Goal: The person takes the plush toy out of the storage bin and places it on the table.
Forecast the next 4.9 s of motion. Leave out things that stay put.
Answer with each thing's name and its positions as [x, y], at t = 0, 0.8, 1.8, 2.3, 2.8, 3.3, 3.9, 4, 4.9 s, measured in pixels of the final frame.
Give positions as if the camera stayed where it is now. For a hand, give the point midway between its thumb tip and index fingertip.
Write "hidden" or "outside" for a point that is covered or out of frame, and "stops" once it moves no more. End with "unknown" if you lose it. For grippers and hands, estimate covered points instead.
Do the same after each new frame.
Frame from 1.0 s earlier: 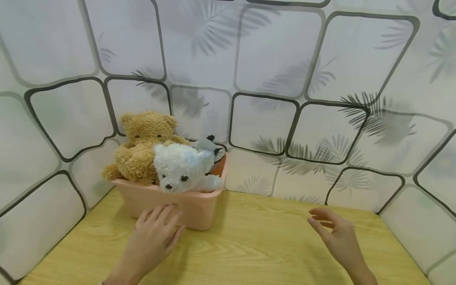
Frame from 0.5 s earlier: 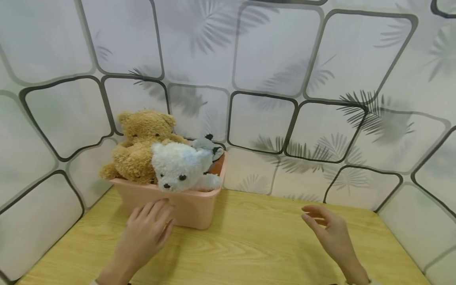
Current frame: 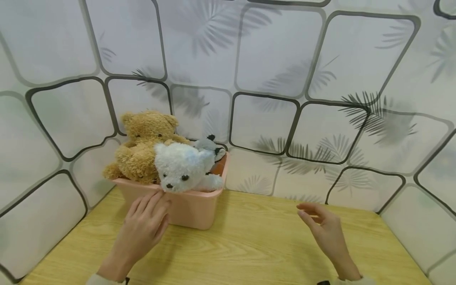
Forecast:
right hand: [298, 209] [280, 199] [252, 182] [242, 173] [232, 169] [222, 164] [210, 170] [206, 172] [192, 181]

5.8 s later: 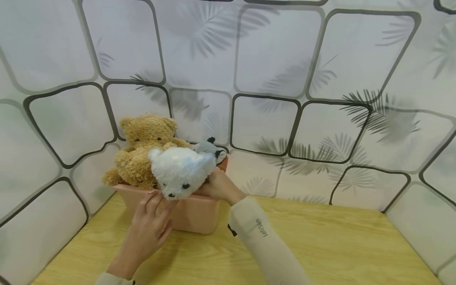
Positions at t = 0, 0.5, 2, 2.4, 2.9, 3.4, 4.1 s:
white plush bear: [184, 171] [201, 162] [230, 162] [236, 166] [245, 167] [253, 168] [268, 168]
right hand: [192, 178] [211, 165] [238, 167] [245, 169] [256, 167] [264, 168] [278, 170]

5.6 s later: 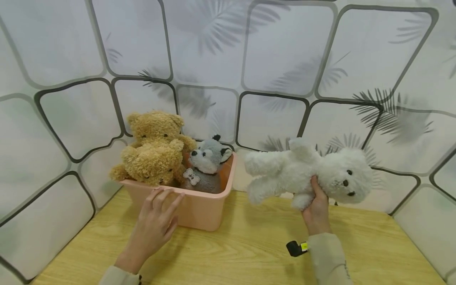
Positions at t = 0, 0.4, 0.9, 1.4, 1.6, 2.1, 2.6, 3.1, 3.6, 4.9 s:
white plush bear: [306, 173] [298, 172] [283, 170] [270, 171] [265, 172] [262, 171] [256, 175] stops
right hand: [313, 169] [307, 169] [293, 168] unknown

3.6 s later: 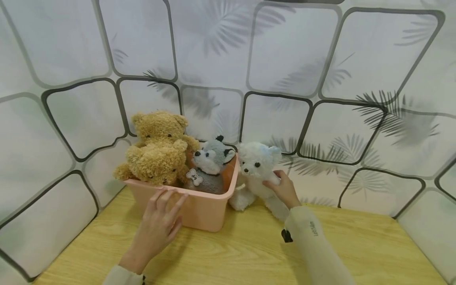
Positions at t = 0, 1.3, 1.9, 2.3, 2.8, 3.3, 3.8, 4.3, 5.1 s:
right hand: [267, 177] [282, 169] [274, 159] [265, 153] [242, 152] [230, 152] [226, 154] [222, 156] [208, 156]

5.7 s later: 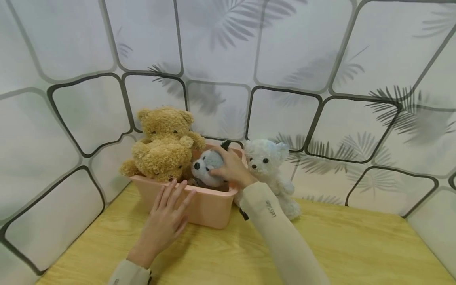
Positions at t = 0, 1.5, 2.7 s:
grey plush husky: [211, 169] [231, 162] [266, 165]
right hand: [209, 160] [257, 152] [302, 170]

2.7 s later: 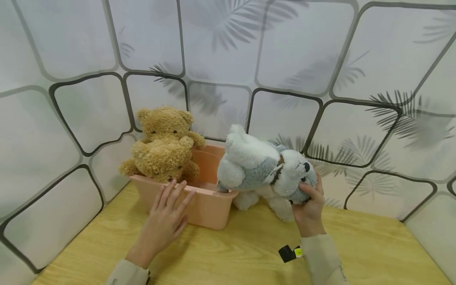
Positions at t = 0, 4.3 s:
grey plush husky: [265, 167] [363, 214]
right hand: [301, 173] [403, 214]

